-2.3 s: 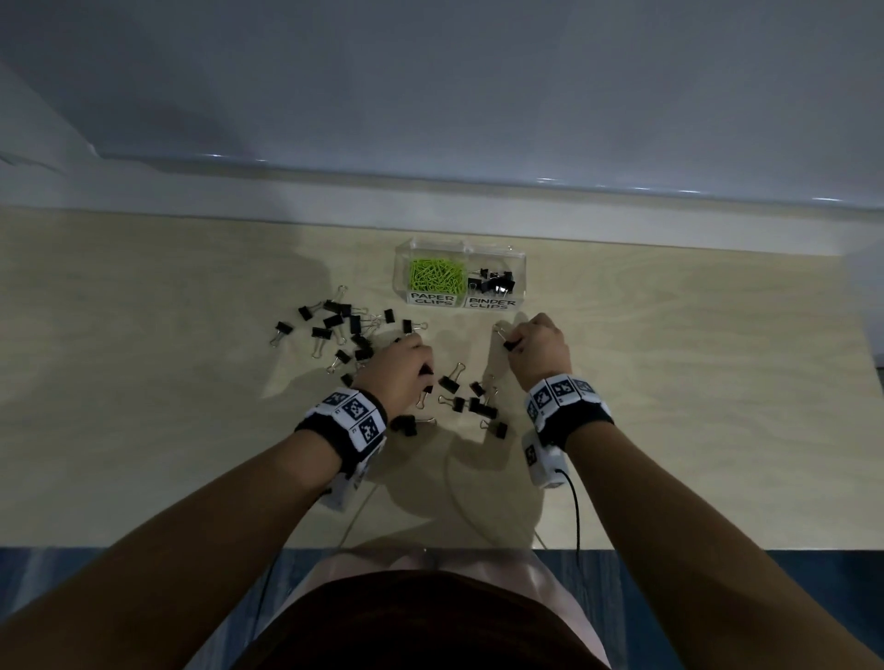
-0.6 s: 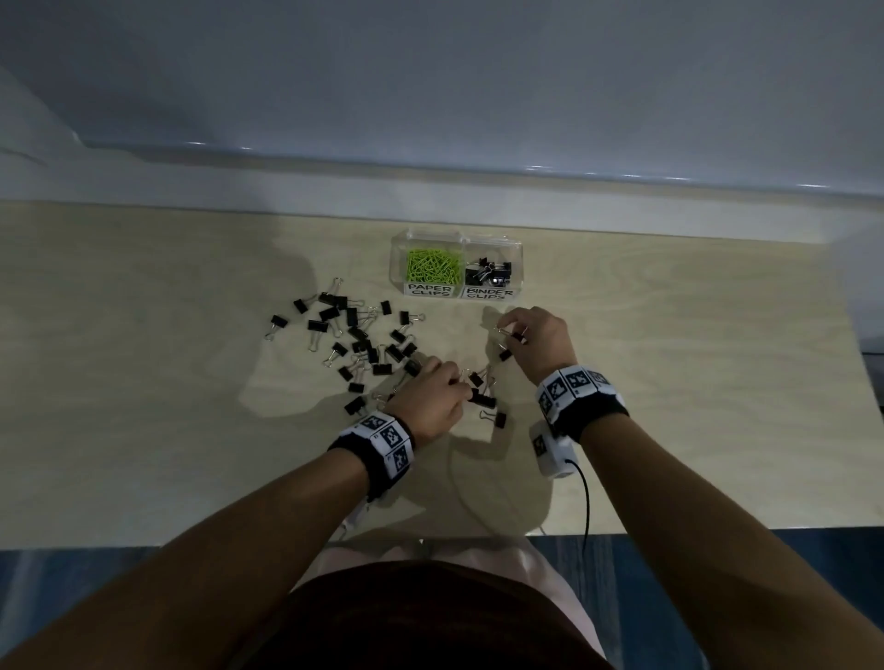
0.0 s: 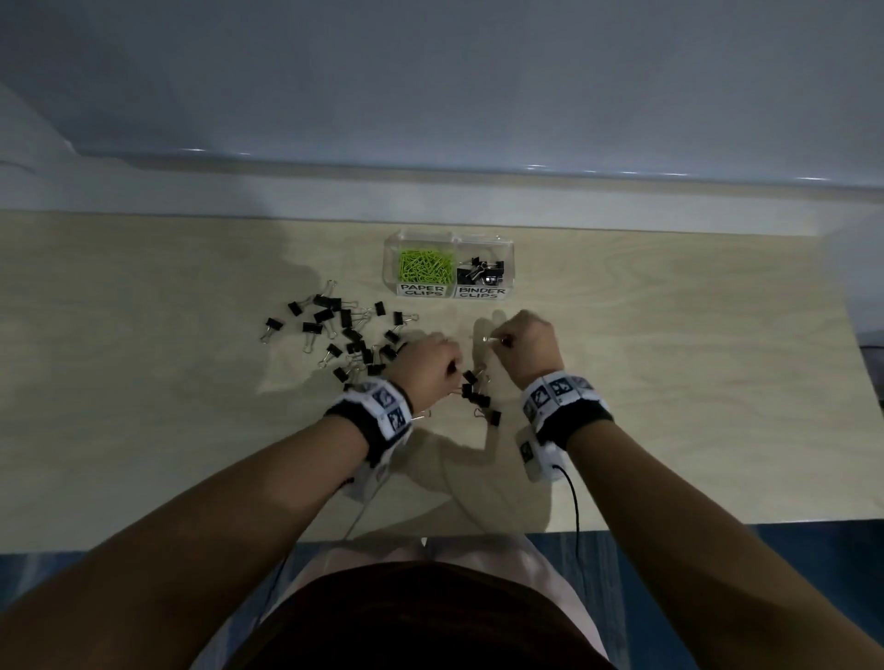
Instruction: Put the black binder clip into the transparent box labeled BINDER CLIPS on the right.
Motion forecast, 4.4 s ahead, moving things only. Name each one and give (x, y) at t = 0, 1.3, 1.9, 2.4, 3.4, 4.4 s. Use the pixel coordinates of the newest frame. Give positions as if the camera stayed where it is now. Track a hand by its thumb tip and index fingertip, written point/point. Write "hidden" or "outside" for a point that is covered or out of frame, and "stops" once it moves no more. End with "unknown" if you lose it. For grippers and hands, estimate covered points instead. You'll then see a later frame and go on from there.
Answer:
black binder clip: (470, 377) (470, 377) (481, 399) (480, 384) (481, 395) (499, 313)
black binder clip: (452, 367) (438, 380) hidden hidden hidden hidden
left hand: (459, 368)/(460, 361) (445, 380)/(454, 364) (421, 406)/(431, 389) (417, 403)/(420, 398) (381, 424)/(380, 389) (451, 302)/(451, 298)
right hand: (497, 337)/(498, 346) (500, 404)/(507, 377) (477, 405)/(470, 395) (479, 384)/(474, 382) (486, 397)/(472, 391) (487, 326)/(494, 320)

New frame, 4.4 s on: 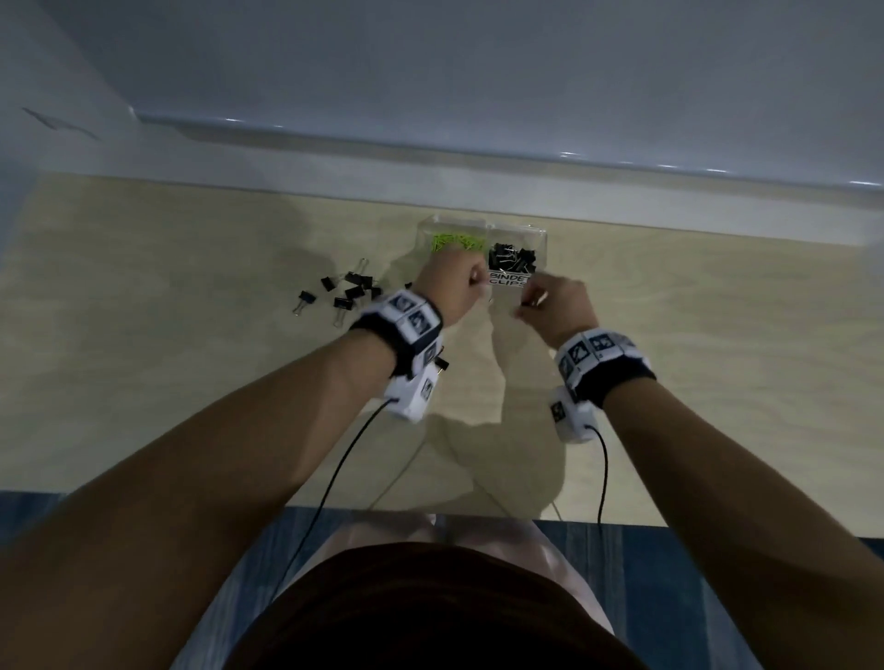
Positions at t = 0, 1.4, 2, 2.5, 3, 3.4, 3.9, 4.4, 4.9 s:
black binder clip: hidden (463, 362) (494, 365) (520, 325) hidden hidden hidden hidden hidden
black binder clip: (427, 300) (427, 300) (427, 300) (427, 300) (427, 300) (419, 320) (436, 321) hidden hidden
black binder clip: hidden hidden hidden hidden hidden (356, 328) (375, 336) (493, 248) hidden
left hand: (483, 285)/(483, 282) (407, 376)/(410, 368) (526, 237)/(524, 236) (438, 353)/(468, 331) (424, 343)/(428, 342) (367, 327)/(376, 323) (382, 337)/(380, 330) (503, 252)/(499, 247) (340, 298)/(340, 262)
right hand: (515, 313)/(523, 307) (463, 373)/(456, 369) (488, 383)/(485, 373) (517, 336)/(506, 331) (465, 306)/(444, 295) (425, 325)/(412, 312) (432, 327)/(432, 317) (528, 246)/(537, 230) (372, 285)/(356, 262)

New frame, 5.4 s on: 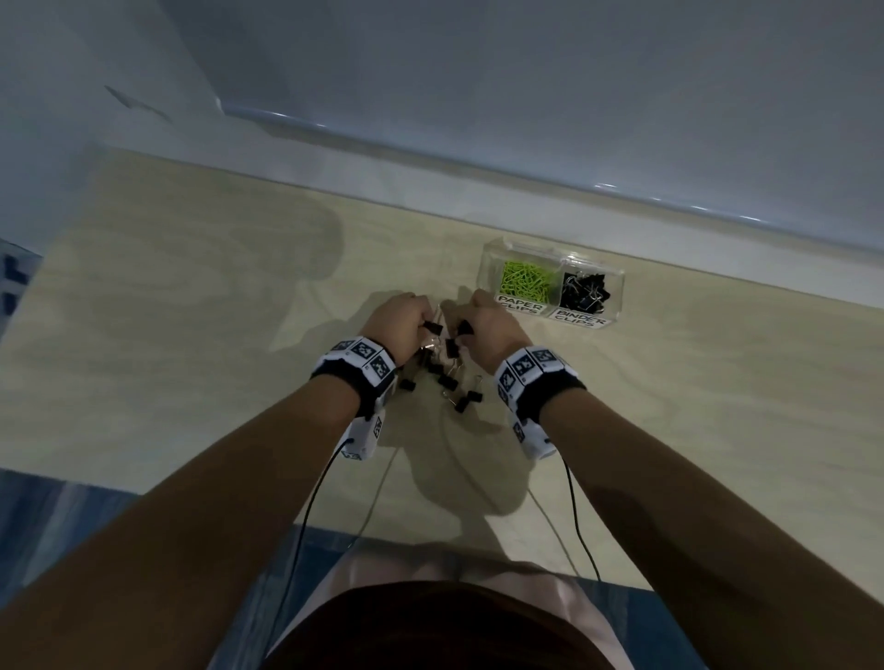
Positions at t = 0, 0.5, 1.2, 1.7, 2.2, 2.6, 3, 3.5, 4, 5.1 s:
black binder clip: (437, 335) (437, 335) (437, 335) (437, 335) (437, 335) (437, 335) (437, 335) (437, 335) (437, 335) (386, 397)
black binder clip: (464, 329) (491, 350) (510, 350) (524, 350) (618, 281) hidden hidden hidden hidden hidden
black binder clip: (432, 327) (418, 322) (432, 351) (461, 338) hidden hidden hidden hidden hidden hidden
black binder clip: (474, 397) (474, 397) (474, 397) (474, 397) (474, 397) (474, 397) (485, 386) (549, 339) (619, 288) hidden
black binder clip: hidden hidden hidden (466, 380) (466, 378) (466, 377) (452, 370) (469, 379) (586, 294) hidden
left hand: (424, 330)/(424, 320) (412, 332)/(403, 331) (432, 368)/(429, 339) (466, 351)/(464, 332) (591, 284)/(579, 257) (452, 372)/(477, 360) (462, 378)/(469, 353) (468, 385)/(467, 379) (583, 306)/(581, 298) (403, 401)/(411, 381)
right hand: (466, 337)/(453, 322) (487, 356)/(480, 353) (498, 371)/(481, 355) (521, 352)/(516, 347) (627, 282)/(620, 268) (520, 356)/(505, 353) (483, 397)/(479, 386) (500, 419)/(496, 409) (615, 293)/(605, 289) (485, 336)/(472, 341)

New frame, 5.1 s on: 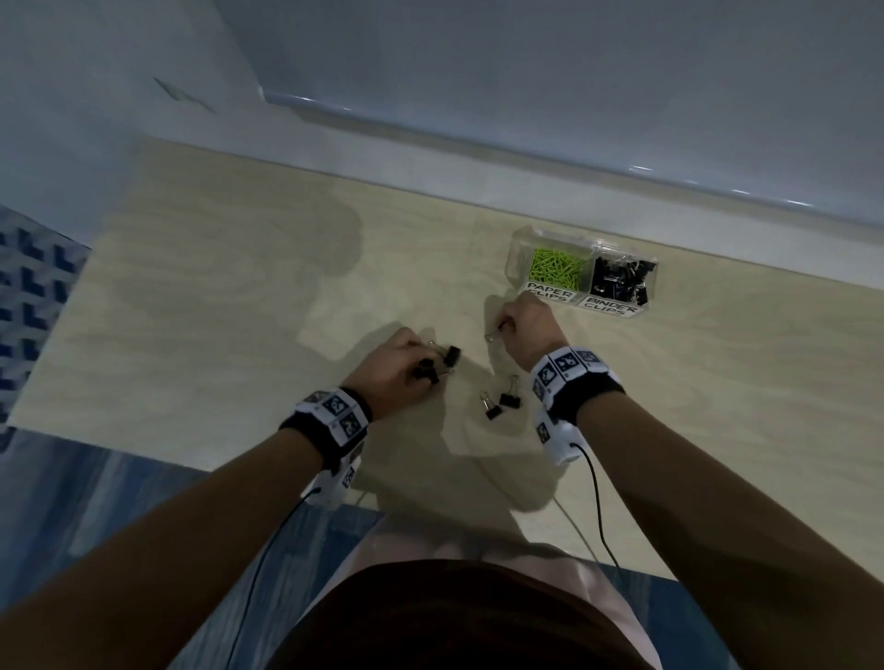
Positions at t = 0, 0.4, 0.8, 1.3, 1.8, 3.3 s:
black binder clip: (424, 370) (432, 374) (428, 385) (531, 321) hidden hidden
black binder clip: (452, 356) (452, 356) (442, 349) (653, 289) hidden hidden
black binder clip: (510, 401) (510, 401) (510, 401) (510, 401) (510, 401) (550, 418)
left hand: (431, 385)/(439, 366) (435, 386)/(436, 376) (429, 397)/(424, 390) (544, 336)/(539, 326) (606, 286)/(609, 266) (354, 546)/(355, 559)
right hand: (513, 323)/(499, 328) (495, 343)/(492, 333) (448, 353)/(447, 346) (640, 288)/(640, 279) (635, 353)/(627, 340) (529, 418)/(526, 416)

